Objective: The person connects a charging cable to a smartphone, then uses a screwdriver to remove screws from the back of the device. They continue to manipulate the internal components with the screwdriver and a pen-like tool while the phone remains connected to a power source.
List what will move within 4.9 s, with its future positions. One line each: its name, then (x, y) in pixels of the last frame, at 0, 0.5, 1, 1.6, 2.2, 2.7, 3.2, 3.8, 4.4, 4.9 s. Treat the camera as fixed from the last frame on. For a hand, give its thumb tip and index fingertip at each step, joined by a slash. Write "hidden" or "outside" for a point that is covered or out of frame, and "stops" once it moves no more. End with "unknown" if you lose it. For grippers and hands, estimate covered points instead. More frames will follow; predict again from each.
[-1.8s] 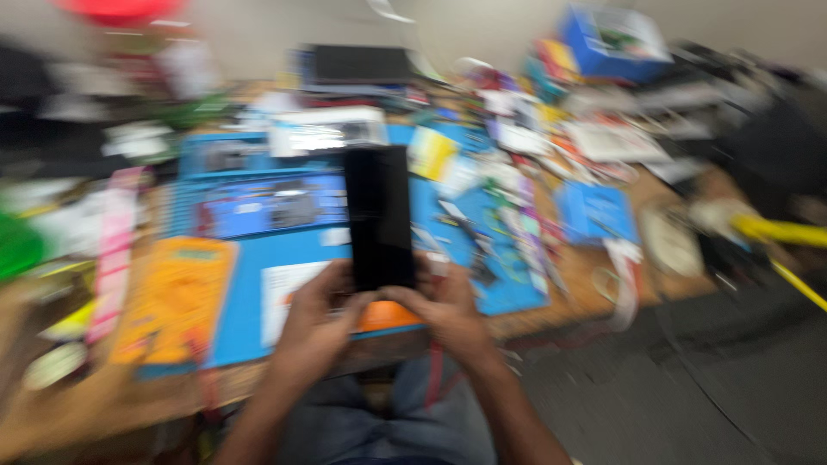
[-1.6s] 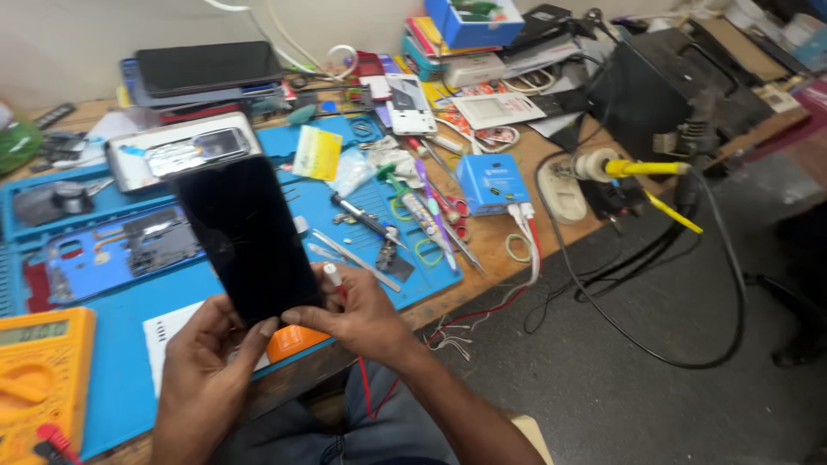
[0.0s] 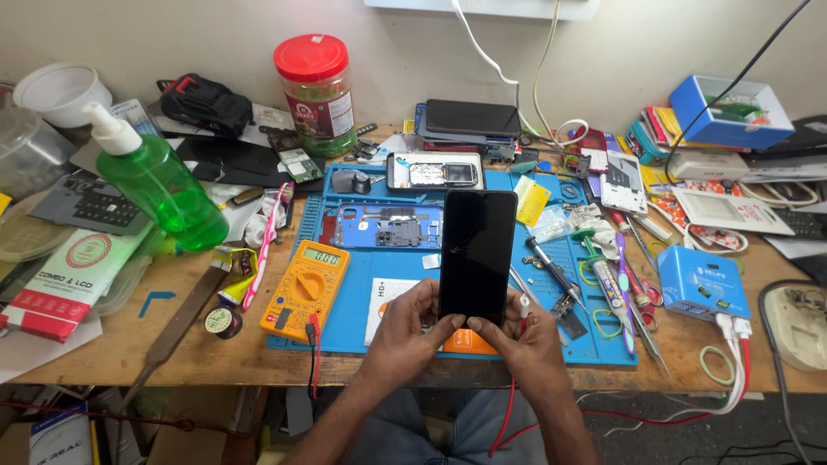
black smartphone with open back: (477, 258) (453, 248) (427, 237) (414, 252) (415, 255) (418, 257) (419, 258) (418, 258) (425, 256) (437, 247)
red charging cable: (507, 413) (503, 416) (486, 403) (485, 409) (477, 407) (477, 408) (477, 410) (558, 415) (556, 412) (570, 400)
left hand: (463, 317)/(459, 302) (460, 308)/(458, 269) (432, 280)/(433, 271) (433, 282)/(433, 276) (433, 287)/(432, 280) (434, 289)/(434, 284) (436, 293)/(435, 284) (441, 295)/(433, 282) (448, 301)/(443, 285) (459, 299)/(458, 278)
right hand: (471, 319)/(474, 297) (482, 310)/(482, 293) (490, 317)/(486, 307) (469, 315)/(471, 296) (480, 305)/(467, 299) (458, 319)/(466, 306) (458, 320)/(466, 308) (465, 321)/(471, 306) (464, 324)/(470, 311) (474, 323)/(464, 334)

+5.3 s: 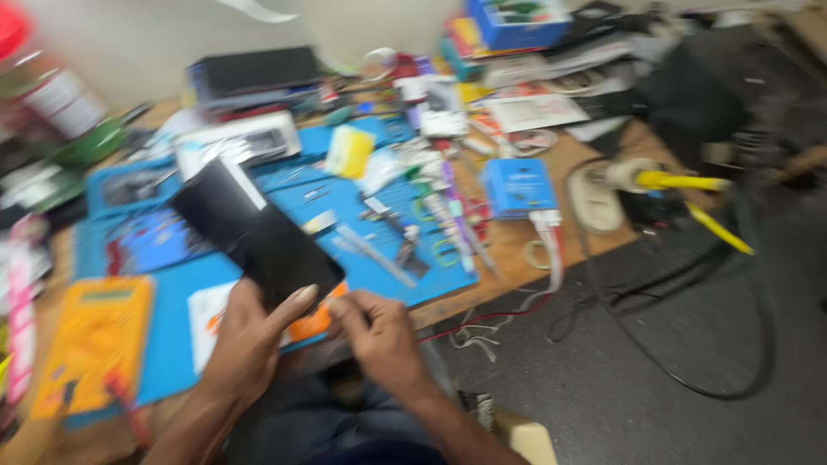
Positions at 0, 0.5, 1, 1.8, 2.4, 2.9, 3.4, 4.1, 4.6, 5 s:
black smartphone with open back: (258, 235) (320, 248) (319, 259) (308, 246) (316, 256) (314, 272) (318, 277) (341, 247) (331, 239) (329, 241)
red charging cable: (437, 335) (373, 358) (378, 347) (371, 351) (351, 381) (339, 436) (330, 420) (335, 379) (333, 371) (334, 364)
left hand: (308, 284)/(284, 289) (342, 313)/(343, 290) (341, 319)/(333, 294) (320, 314)/(320, 291) (302, 318)/(299, 292) (317, 345)/(318, 315) (317, 350)/(315, 327) (197, 333)/(199, 303) (278, 324)/(277, 307) (250, 347)/(250, 351)
right hand: (335, 303)/(331, 320) (356, 301)/(354, 291) (364, 307)/(361, 295) (350, 300)/(352, 286) (344, 316)/(342, 295) (335, 337)/(336, 308) (337, 341)/(335, 315) (348, 305)/(349, 284) (337, 300)/(340, 283) (337, 297)/(339, 276)

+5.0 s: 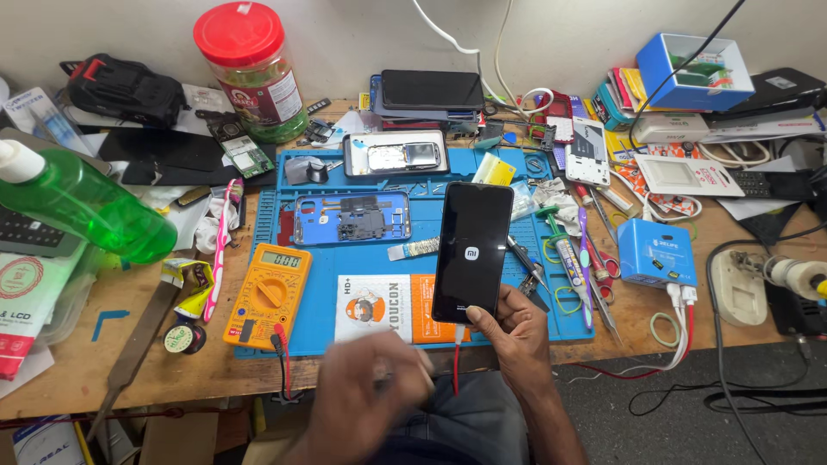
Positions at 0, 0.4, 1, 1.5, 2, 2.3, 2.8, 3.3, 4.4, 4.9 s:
black smartphone with open back: (472, 253) (508, 240) (472, 261) (446, 256) (468, 255) (470, 256) (470, 253) (469, 251) (443, 251) (452, 243)
red charging cable: (456, 375) (481, 362) (470, 382) (465, 379) (459, 376) (455, 379) (455, 382) (459, 353) (445, 373) (450, 375)
orange multimeter: (267, 297) (267, 297) (267, 297) (267, 297) (267, 297) (267, 297) (267, 297) (246, 313) (102, 335) hidden
left hand: (400, 340)/(396, 343) (350, 329)/(345, 325) (437, 266)/(432, 252) (459, 289)/(454, 265) (442, 325)/(438, 286) (445, 322)/(440, 288) (429, 306)/(429, 282) (260, 355)/(227, 309) (298, 352)/(289, 314) (442, 311)/(440, 295)
right hand: (471, 309)/(473, 289) (492, 298)/(495, 279) (484, 330)/(483, 312) (461, 329)/(461, 317) (469, 314)/(469, 294) (470, 313)/(471, 291) (474, 315)/(475, 293) (474, 301)/(479, 286) (453, 307)/(452, 288) (463, 305)/(466, 281)

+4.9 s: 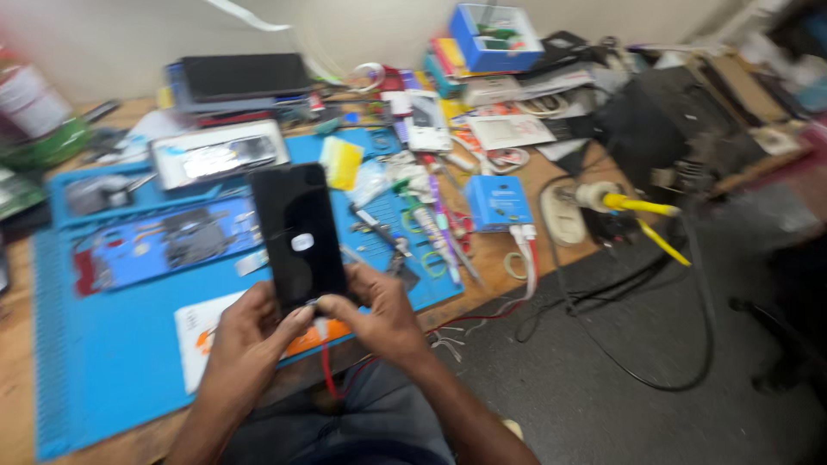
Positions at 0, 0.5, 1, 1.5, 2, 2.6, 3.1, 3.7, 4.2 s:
red charging cable: (331, 380) (371, 392) stops
blue USB charging hub: (498, 203) (498, 203) (517, 190) (517, 189) (517, 187) (518, 186) (515, 193) (510, 198) (497, 198)
right hand: (324, 304)/(325, 278) (535, 258)/(548, 248) (564, 223)/(570, 199) (566, 215)/(574, 194) (564, 213)/(572, 194) (558, 209)/(561, 193) (555, 215)/(552, 200) (553, 232)/(553, 218) (534, 248)/(541, 228)

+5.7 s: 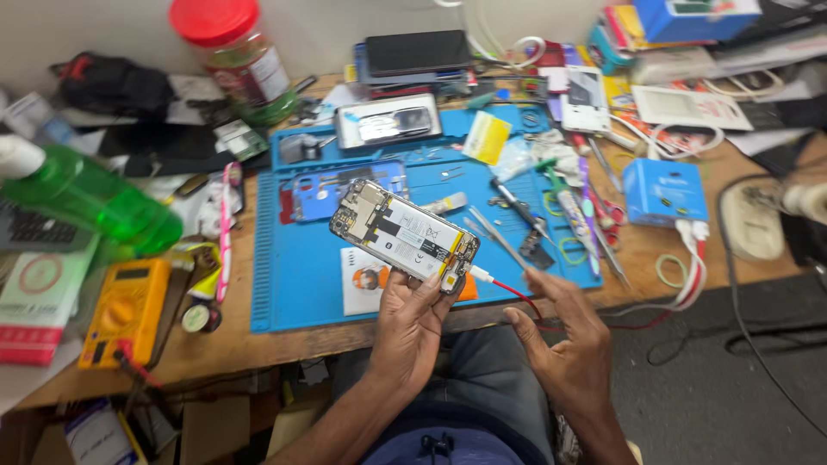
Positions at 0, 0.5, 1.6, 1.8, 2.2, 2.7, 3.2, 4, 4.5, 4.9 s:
black smartphone with open back: (404, 238) (387, 266) stops
red charging cable: (532, 307) (499, 254) (531, 317) stops
metal tweezers: (500, 240) (500, 240) (551, 233) (564, 231) (512, 222) (491, 213) (488, 214) (486, 221) (489, 238) (481, 241)
left hand: (433, 274)/(428, 247) (424, 304)/(424, 274) (416, 306)/(413, 234) (416, 303)/(418, 236) (412, 304)/(421, 236) (416, 303)/(419, 237) stops
right hand: (512, 309)/(532, 269) (503, 257)/(500, 247) (522, 207)/(529, 181) (535, 225)/(529, 200) (472, 224)/(473, 213) (458, 215)/(465, 206) (456, 215)/(463, 208) (452, 222)/(458, 216) (451, 237)/(459, 231) (444, 243)/(454, 236)

